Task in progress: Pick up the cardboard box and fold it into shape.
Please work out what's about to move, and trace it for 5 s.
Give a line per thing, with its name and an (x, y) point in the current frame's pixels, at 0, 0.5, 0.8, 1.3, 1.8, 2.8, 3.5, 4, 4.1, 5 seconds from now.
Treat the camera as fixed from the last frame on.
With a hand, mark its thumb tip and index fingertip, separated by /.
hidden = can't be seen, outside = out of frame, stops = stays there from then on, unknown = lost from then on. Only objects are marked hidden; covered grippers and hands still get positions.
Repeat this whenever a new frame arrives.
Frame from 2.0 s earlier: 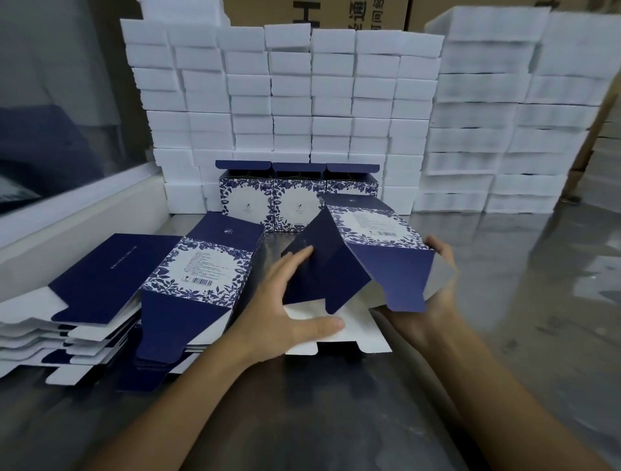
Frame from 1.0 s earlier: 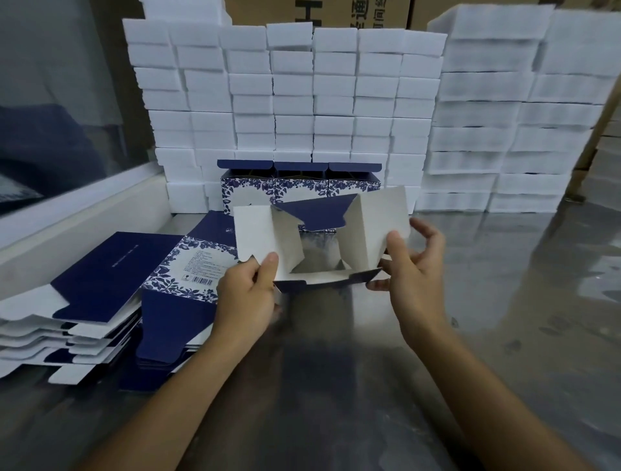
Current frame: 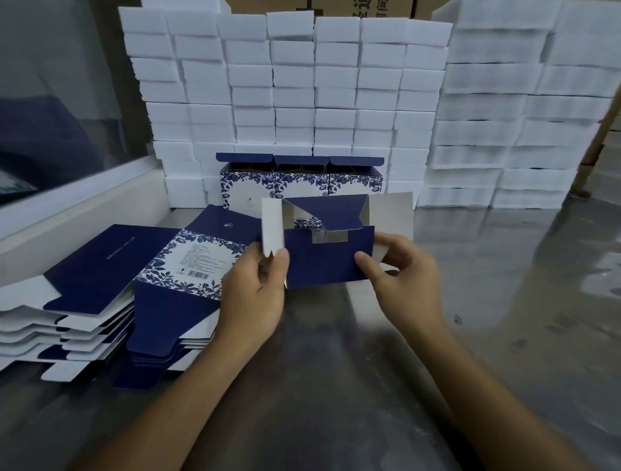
navy floral cardboard box: (328, 241) (308, 239) (306, 229) (310, 230) (311, 233) (315, 248) (314, 257) (312, 256) (312, 256) (335, 259)
left hand: (279, 244)/(284, 259) (275, 255)/(275, 288) (298, 265)/(302, 280) (300, 270)/(309, 285) (298, 271)/(306, 289) (300, 256)/(288, 221) (297, 241)/(286, 246) (296, 241)/(285, 242) (295, 243)/(285, 242) (304, 256)/(298, 239)
right hand: (358, 249)/(365, 231) (335, 260)/(343, 267) (336, 253)/(345, 280) (319, 270)/(327, 307) (351, 250)/(346, 286) (364, 238)/(352, 220) (357, 247)/(359, 262) (344, 264)/(352, 280) (343, 269)/(351, 280) (377, 228)/(373, 246)

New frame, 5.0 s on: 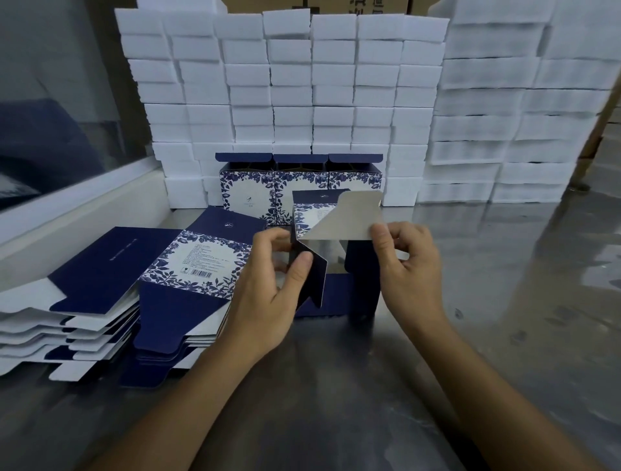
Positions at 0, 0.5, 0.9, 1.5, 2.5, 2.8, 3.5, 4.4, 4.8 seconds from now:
navy floral cardboard box: (336, 255) (328, 261) (330, 259) (332, 258) (321, 253) (322, 254) (322, 254) (315, 239) (317, 243)
left hand: (305, 253)/(299, 236) (285, 247)/(277, 271) (302, 268)/(285, 295) (300, 290)/(282, 304) (297, 243)/(295, 244) (294, 245)/(293, 244) (316, 284)/(282, 226) (321, 271)/(276, 223) (271, 259)/(273, 245)
right hand: (377, 224)/(373, 243) (362, 229)/(362, 250) (366, 227)/(364, 246) (367, 225)/(365, 246) (313, 249)/(303, 244) (331, 247)/(331, 239) (356, 242)/(356, 230) (354, 241)/(356, 227) (355, 266)/(357, 258)

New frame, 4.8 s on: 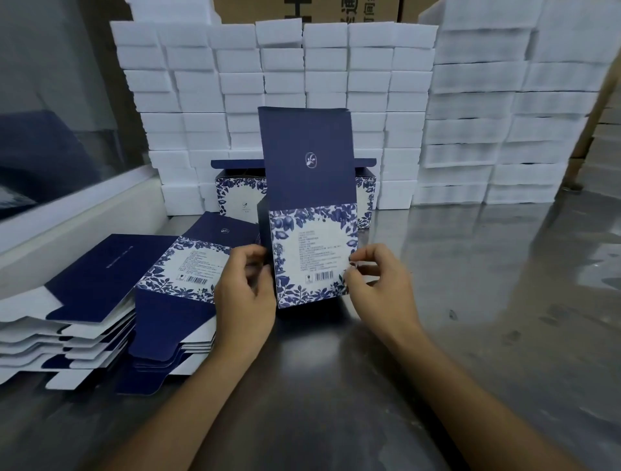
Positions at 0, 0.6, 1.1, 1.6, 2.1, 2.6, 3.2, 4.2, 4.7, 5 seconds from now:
navy floral cardboard box: (310, 248) (319, 256) (326, 269) (318, 252) (309, 250) (303, 245) (318, 265) (324, 270) (334, 265) (341, 265)
left hand: (266, 264)/(268, 251) (311, 284)/(283, 249) (332, 314)/(290, 264) (326, 310)/(286, 249) (315, 310)/(282, 253) (321, 302)/(277, 244) (254, 228)/(281, 248) (277, 267)/(282, 282) (298, 274)/(292, 315) (324, 277)/(316, 298)
right hand: (349, 269)/(350, 262) (353, 238)/(334, 243) (375, 231)/(358, 239) (375, 252)/(381, 278) (343, 263)/(353, 287) (331, 259)/(343, 291) (364, 223)/(344, 232) (358, 231)/(357, 232) (371, 218)/(365, 223) (383, 210)/(375, 219)

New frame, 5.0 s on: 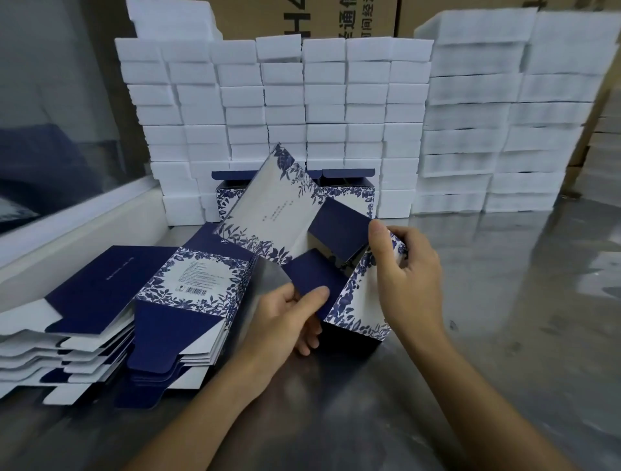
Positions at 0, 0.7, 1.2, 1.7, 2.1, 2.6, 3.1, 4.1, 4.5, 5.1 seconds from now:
navy floral cardboard box: (340, 277) (341, 282) (331, 273) (314, 268) (321, 282) (326, 284) (323, 286) (319, 286) (317, 282) (305, 280)
left hand: (323, 288)/(315, 310) (312, 277)/(296, 253) (275, 266)/(290, 266) (297, 272)/(280, 255) (286, 257)/(278, 238) (286, 262)/(280, 249) (291, 268)/(292, 239) (286, 263)/(288, 250) (283, 261)/(285, 249) (291, 267)/(265, 226)
right hand: (380, 222)/(373, 230) (409, 222)/(372, 254) (384, 229)/(362, 240) (367, 259)/(368, 245) (368, 238)/(345, 240) (362, 235)/(343, 234) (365, 239)/(355, 229) (327, 259)/(330, 251) (351, 256)/(349, 246) (344, 266)/(370, 232)

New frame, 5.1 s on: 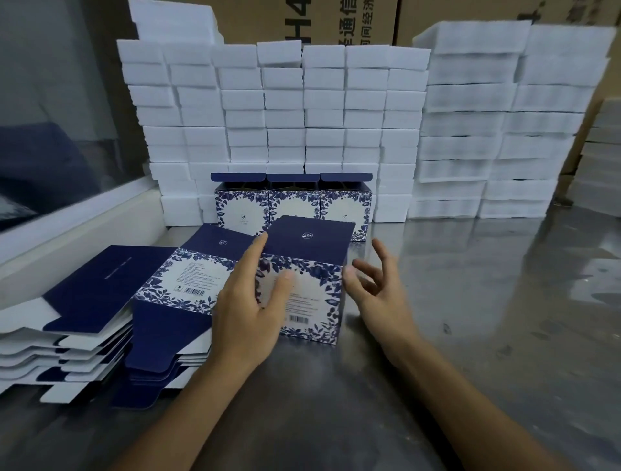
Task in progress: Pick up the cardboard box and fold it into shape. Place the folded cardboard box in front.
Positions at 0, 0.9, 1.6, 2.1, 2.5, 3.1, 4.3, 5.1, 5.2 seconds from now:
navy floral cardboard box: (303, 282) (301, 281) (308, 286) (313, 283) (315, 284) (316, 286) (384, 255) (399, 220) (394, 217)
left hand: (289, 269)/(265, 229) (271, 264)/(239, 236) (262, 251)/(256, 213) (297, 270)/(300, 243) (293, 270)/(299, 248) (289, 266)/(297, 253) (310, 319)/(307, 309) (313, 310)/(307, 307) (312, 310)/(308, 306)
right hand: (341, 269)/(367, 236) (309, 300)/(344, 246) (362, 238)/(355, 212) (324, 264)/(329, 247) (311, 270)/(305, 255) (331, 258)/(330, 254) (365, 262)/(373, 226) (381, 227)/(392, 195) (378, 225)/(388, 193)

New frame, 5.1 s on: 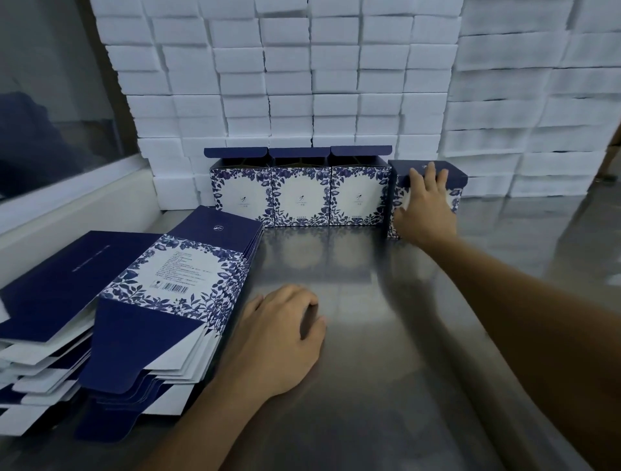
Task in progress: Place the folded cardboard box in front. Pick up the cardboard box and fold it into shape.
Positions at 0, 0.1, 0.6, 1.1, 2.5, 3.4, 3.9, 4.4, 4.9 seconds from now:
navy floral cardboard box: (425, 200) (419, 197) (399, 192) (411, 189) stops
navy floral cardboard box: (116, 286) (116, 286) (116, 286) (116, 286) (110, 302) (250, 246) (339, 270) (367, 251) (331, 264)
left hand: (325, 310)/(318, 306) (324, 310)/(319, 304) (326, 311)/(319, 305) (325, 313)/(316, 311) (193, 288)/(204, 273) (342, 306)/(338, 309) (246, 267)/(246, 238) (310, 294)/(289, 262) (274, 260)/(287, 276)
right hand: (402, 208)/(416, 170) (399, 207)/(411, 168) (361, 227)/(379, 188) (358, 262)/(364, 265) (386, 287)/(380, 296) (335, 282)/(339, 298) (427, 288)/(435, 285) (411, 232)/(426, 206) (370, 299)/(389, 198)

